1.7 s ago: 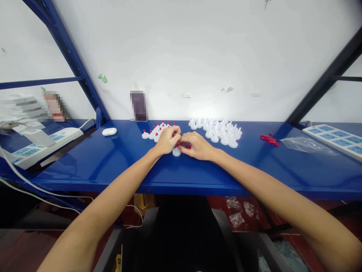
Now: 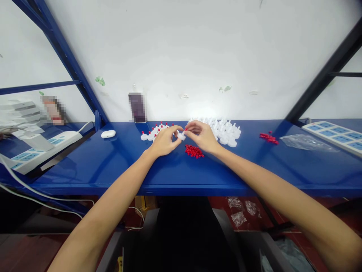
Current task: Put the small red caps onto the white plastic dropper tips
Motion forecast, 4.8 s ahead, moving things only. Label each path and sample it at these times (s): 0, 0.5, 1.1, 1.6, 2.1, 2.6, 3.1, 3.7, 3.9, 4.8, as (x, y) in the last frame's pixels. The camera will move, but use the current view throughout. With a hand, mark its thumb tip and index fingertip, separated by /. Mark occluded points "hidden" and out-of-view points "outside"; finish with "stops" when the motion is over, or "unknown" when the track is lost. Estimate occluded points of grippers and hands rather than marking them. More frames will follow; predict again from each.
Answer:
white plastic dropper tip: (182, 136) (182, 135) (181, 137) (180, 138) (181, 139) (181, 139) (185, 134) (177, 139) (175, 138) hidden
left hand: (180, 139)/(184, 132) (181, 137)/(184, 128) (182, 138)/(181, 135) (183, 139)/(176, 142) (181, 142)/(174, 143) (182, 142)/(176, 144) (187, 138)/(187, 130) (176, 136)/(174, 138) (173, 135)/(172, 136) (184, 140)/(184, 132)
right hand: (185, 132)/(186, 129) (185, 139)/(180, 130) (184, 139)/(186, 141) (182, 140)/(185, 145) (182, 142)/(185, 147) (182, 143)/(184, 147) (186, 136)/(185, 140) (198, 131)/(195, 128) (203, 129)/(202, 127) (191, 131)/(182, 125)

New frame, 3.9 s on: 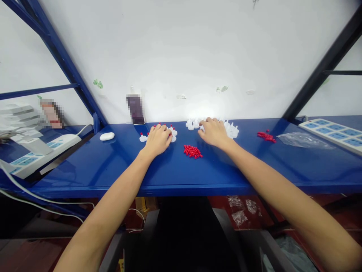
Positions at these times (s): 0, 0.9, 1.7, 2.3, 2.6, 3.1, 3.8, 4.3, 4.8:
white plastic dropper tip: hidden (183, 134) (178, 137) (178, 139) (178, 137) (178, 138) (176, 137) stops
left hand: (172, 136)/(170, 137) (183, 140)/(182, 133) (182, 141)/(178, 142) (182, 142)/(178, 143) (182, 140)/(179, 141) (182, 141)/(179, 144) (181, 139)/(178, 141) (179, 138)/(178, 137) (179, 138)/(182, 134)
right hand: (201, 130)/(200, 127) (189, 131)/(180, 126) (186, 141)/(188, 144) (188, 138)/(188, 141) (185, 141)/(185, 144) (186, 142)/(186, 145) (188, 141)/(186, 143) (190, 136)/(187, 137) (185, 131)/(183, 132)

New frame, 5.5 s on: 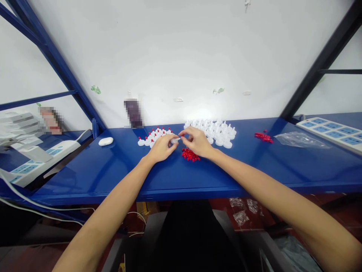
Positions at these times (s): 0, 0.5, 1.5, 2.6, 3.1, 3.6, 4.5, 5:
small red cap: (180, 135) (179, 139) (178, 143) (181, 146) (181, 145) (180, 145) (178, 144) (176, 143)
left hand: (178, 144)/(179, 139) (178, 144)/(179, 140) (177, 144)/(178, 134) (181, 148)/(180, 136) (179, 148)/(180, 137) (184, 151)/(181, 136) (182, 149)/(180, 134) (176, 143)/(177, 141)
right hand: (182, 138)/(179, 138) (179, 142)/(179, 141) (181, 146)/(175, 133) (182, 147)/(180, 138) (180, 148)/(180, 139) (179, 147)/(183, 140) (177, 146)/(181, 140) (184, 135)/(183, 138)

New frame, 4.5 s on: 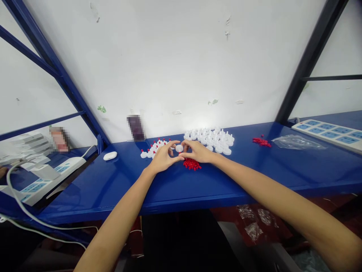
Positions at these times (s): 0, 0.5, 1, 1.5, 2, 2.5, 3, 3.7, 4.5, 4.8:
white plastic dropper tip: (179, 148) (174, 152) (172, 153) hidden hidden hidden hidden hidden hidden hidden
white plastic dropper tip: hidden hidden hidden (202, 138) (177, 149) stops
left hand: (184, 158)/(181, 144) (178, 153)/(178, 150) (172, 149)/(172, 147) (176, 151)/(178, 153) (181, 153)/(181, 147) (181, 152)/(176, 155) (179, 150)/(176, 153) stops
right hand: (179, 156)/(182, 150) (185, 145)/(184, 148) (205, 135)/(206, 135) (202, 139)/(200, 140) (180, 146)/(179, 146) (186, 149)/(190, 145) (185, 157)/(185, 159) (185, 155)/(185, 157) stops

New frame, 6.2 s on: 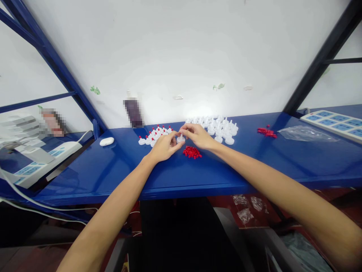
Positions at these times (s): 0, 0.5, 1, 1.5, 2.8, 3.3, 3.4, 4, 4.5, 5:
left hand: (184, 143)/(181, 139) (185, 144)/(181, 143) (183, 143)/(179, 138) (178, 137)/(178, 132) (171, 143)/(172, 143) (172, 145)/(175, 147) (173, 145)/(175, 146) (181, 134)/(177, 131) (170, 133)/(171, 138) (176, 140)/(171, 150)
right hand: (180, 131)/(180, 135) (184, 132)/(181, 133) (178, 136)/(179, 135) (178, 136)/(177, 128) (186, 137)/(181, 138) (185, 137)/(180, 137) (185, 137)/(179, 135) (177, 141)/(177, 139) (181, 140)/(179, 141) (182, 144)/(181, 143)

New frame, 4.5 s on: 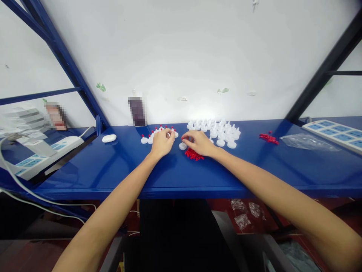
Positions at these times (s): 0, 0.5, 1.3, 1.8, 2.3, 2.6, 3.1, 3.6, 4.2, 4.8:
white plastic dropper tip: (183, 146) (183, 147) (179, 136) (180, 135) (183, 140) (184, 140) (186, 138) (185, 134) (184, 136) (182, 137)
small red cap: (183, 139) (183, 142) (183, 142) (183, 143) (183, 148) (184, 147) (186, 145) (184, 141) (184, 142) hidden
left hand: (174, 133)/(174, 138) (179, 140)/(173, 150) (185, 139)/(182, 139) (182, 144)/(182, 133) (183, 150)/(186, 137) (183, 149)/(185, 137) (186, 152)/(186, 136) (191, 147)/(185, 132) (190, 147)/(184, 136) (187, 147)/(186, 129)
right hand: (183, 141)/(182, 141) (185, 145)/(183, 144) (185, 142)/(180, 138) (183, 146)/(178, 133) (182, 152)/(185, 140) (182, 153)/(186, 140) (184, 146)/(188, 140) (183, 145)/(186, 137) (183, 146)/(183, 139) (180, 144)/(183, 140)

